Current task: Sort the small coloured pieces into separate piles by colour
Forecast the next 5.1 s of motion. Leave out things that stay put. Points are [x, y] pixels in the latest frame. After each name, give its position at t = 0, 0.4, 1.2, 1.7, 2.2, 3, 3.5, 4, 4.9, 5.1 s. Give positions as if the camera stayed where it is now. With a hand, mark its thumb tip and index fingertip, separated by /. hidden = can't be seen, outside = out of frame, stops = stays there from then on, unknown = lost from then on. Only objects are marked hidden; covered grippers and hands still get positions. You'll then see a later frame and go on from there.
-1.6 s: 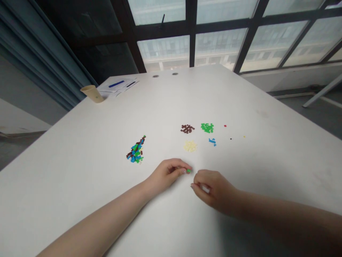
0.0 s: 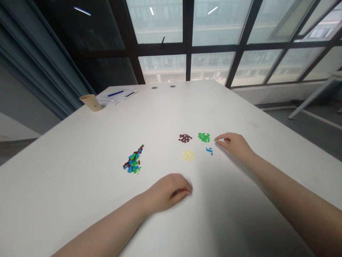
small brown piece: hidden hidden hidden hidden hidden [194, 180] [193, 183] [191, 182] [195, 151] [192, 141]
left hand: [191, 193]/[192, 198] [190, 193]/[192, 198] [135, 152]/[136, 153] [142, 150]/[141, 152] [142, 150]/[146, 149] [194, 183]/[188, 178] [189, 184]/[186, 180] [188, 185]/[183, 179] [198, 197]/[195, 197] [205, 221]/[206, 221]
right hand: [217, 141]/[215, 140] [213, 139]/[212, 139] [185, 245]/[190, 249] [188, 241]/[194, 247] [189, 242]/[193, 247] [186, 235]/[189, 241] [187, 236]/[192, 243] [188, 237]/[193, 245] [197, 151]/[196, 151] [194, 142]/[194, 143]

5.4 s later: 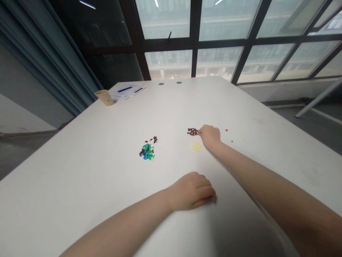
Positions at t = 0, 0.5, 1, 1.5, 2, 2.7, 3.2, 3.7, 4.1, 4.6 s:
small brown piece: hidden hidden hidden hidden [193, 163] [192, 165] [195, 170] [196, 172] [197, 170] [198, 169]
left hand: [214, 200]/[214, 201] [161, 142]/[163, 143] [156, 142]/[156, 142] [155, 145]/[160, 143] [194, 163]/[192, 156] [194, 167]/[187, 163] [197, 172]/[186, 168] [197, 173]/[187, 170] [196, 170]/[195, 172] [196, 170]/[195, 172]
right hand: [200, 132]/[200, 135] [201, 175]/[202, 182] [198, 180]/[200, 183] [198, 181]/[200, 183] [198, 181]/[200, 183] [199, 178]/[201, 182] [200, 172]/[198, 175] [201, 173]/[200, 177] [202, 171]/[199, 173] [203, 171]/[199, 172]

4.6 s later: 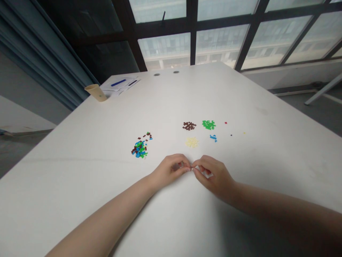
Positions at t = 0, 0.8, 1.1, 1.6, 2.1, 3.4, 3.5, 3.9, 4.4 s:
small brown piece: [192, 168] [198, 125] hidden hidden hidden hidden hidden hidden hidden
small brown piece: hidden hidden hidden hidden hidden [191, 162] [191, 162] [193, 165] [198, 148]
left hand: [190, 168]/[190, 170] [193, 178]/[196, 181] [193, 175]/[194, 176] [150, 138]/[153, 134] [150, 138]/[152, 138] [190, 162]/[186, 163] [190, 162]/[186, 163] [193, 166]/[188, 166] [197, 170]/[194, 170]
right hand: [197, 170]/[193, 171] [199, 127]/[198, 128] [200, 127]/[199, 129] [191, 178]/[189, 182] [193, 179]/[194, 184] [194, 179]/[198, 186] [196, 176]/[198, 183] [198, 171]/[197, 169] [203, 151]/[199, 149]

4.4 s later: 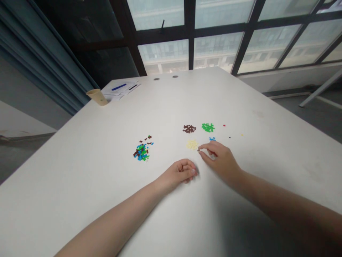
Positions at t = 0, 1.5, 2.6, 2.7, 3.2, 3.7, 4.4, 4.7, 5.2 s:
small blue piece: [152, 143] hidden [189, 164] [189, 164] [190, 166] [201, 144] [218, 140] [216, 141] hidden
left hand: [197, 172]/[195, 171] [150, 146]/[155, 146] [190, 166]/[190, 165] [190, 166]/[189, 165] [190, 168]/[189, 167] [191, 167]/[190, 165] [192, 167]/[191, 167] [192, 167]/[192, 168] [150, 143]/[151, 143]
right hand: [203, 153]/[200, 151] [191, 182]/[198, 190] [193, 177]/[205, 182] [193, 176]/[205, 182] [194, 169]/[197, 169] [206, 147]/[203, 146] [222, 139]/[220, 141] [222, 141]/[219, 144] [204, 172]/[204, 172]

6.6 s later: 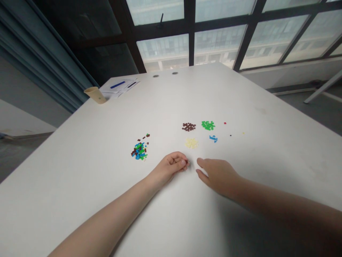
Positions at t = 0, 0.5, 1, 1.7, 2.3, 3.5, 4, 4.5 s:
small brown piece: [186, 162] [184, 162] [182, 163] [188, 169] [195, 126] hidden hidden hidden
left hand: [187, 162]/[186, 161] [184, 163]/[185, 160] [181, 160]/[185, 162] [186, 169]/[190, 172] [190, 165]/[197, 170] stops
right hand: [199, 170]/[202, 170] [199, 170]/[202, 170] [200, 170]/[203, 170] [192, 174]/[188, 168] [197, 126]/[195, 126] [188, 128]/[186, 131] [187, 128]/[184, 129] [187, 128]/[184, 128]

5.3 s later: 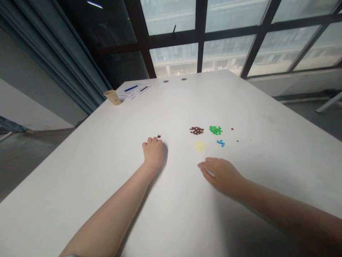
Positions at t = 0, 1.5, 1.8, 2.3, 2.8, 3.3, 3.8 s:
small brown piece: hidden [199, 168] [198, 167] [202, 174] [206, 156] [204, 127] [199, 126]
left hand: [159, 144]/[161, 146] [198, 172]/[198, 157] [198, 173]/[197, 153] [197, 178]/[205, 171] [193, 162]/[195, 164] [194, 165]/[197, 167] [195, 166]/[197, 167]
right hand: [204, 170]/[199, 170] [206, 174]/[203, 178] [205, 174]/[200, 173] [203, 176]/[203, 181] [207, 157]/[205, 159] [205, 127]/[206, 127] [204, 125]/[203, 126]

